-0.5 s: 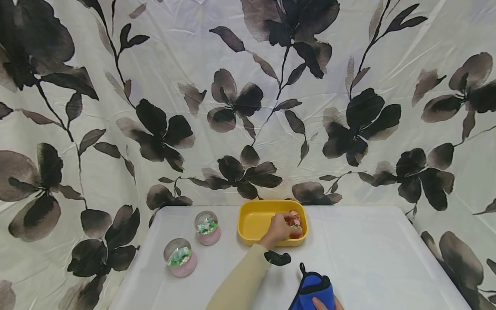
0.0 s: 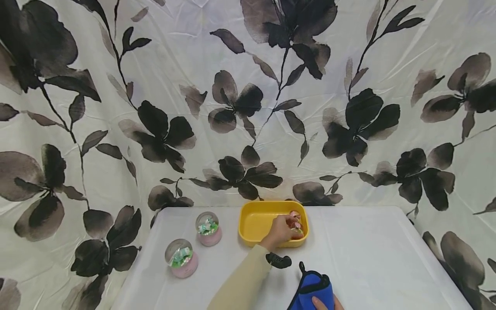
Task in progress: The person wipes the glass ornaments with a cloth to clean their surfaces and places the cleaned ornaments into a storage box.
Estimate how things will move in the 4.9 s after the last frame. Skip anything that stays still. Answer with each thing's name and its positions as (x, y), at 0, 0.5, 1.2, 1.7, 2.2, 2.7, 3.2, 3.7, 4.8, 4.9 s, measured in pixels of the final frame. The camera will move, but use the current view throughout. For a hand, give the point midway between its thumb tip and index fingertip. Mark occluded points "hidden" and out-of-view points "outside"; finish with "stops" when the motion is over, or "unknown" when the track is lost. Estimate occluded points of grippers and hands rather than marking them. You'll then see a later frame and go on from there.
left hand: (292, 226) (287, 224) (256, 214) (213, 221) (147, 251) (157, 263) (171, 262) (178, 261) (173, 259) (174, 256)

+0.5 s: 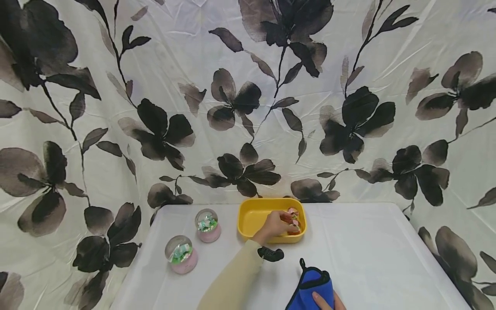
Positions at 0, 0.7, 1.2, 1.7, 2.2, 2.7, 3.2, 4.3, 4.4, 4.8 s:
large snow globe with pale pink base: (181, 254) (181, 254) (181, 254) (181, 254) (181, 254) (181, 253) (182, 253) (180, 250) (181, 246) (199, 243)
left hand: (285, 221) (255, 210) (212, 217) (147, 247) (157, 259) (171, 258) (178, 258) (173, 255) (174, 252) (191, 246)

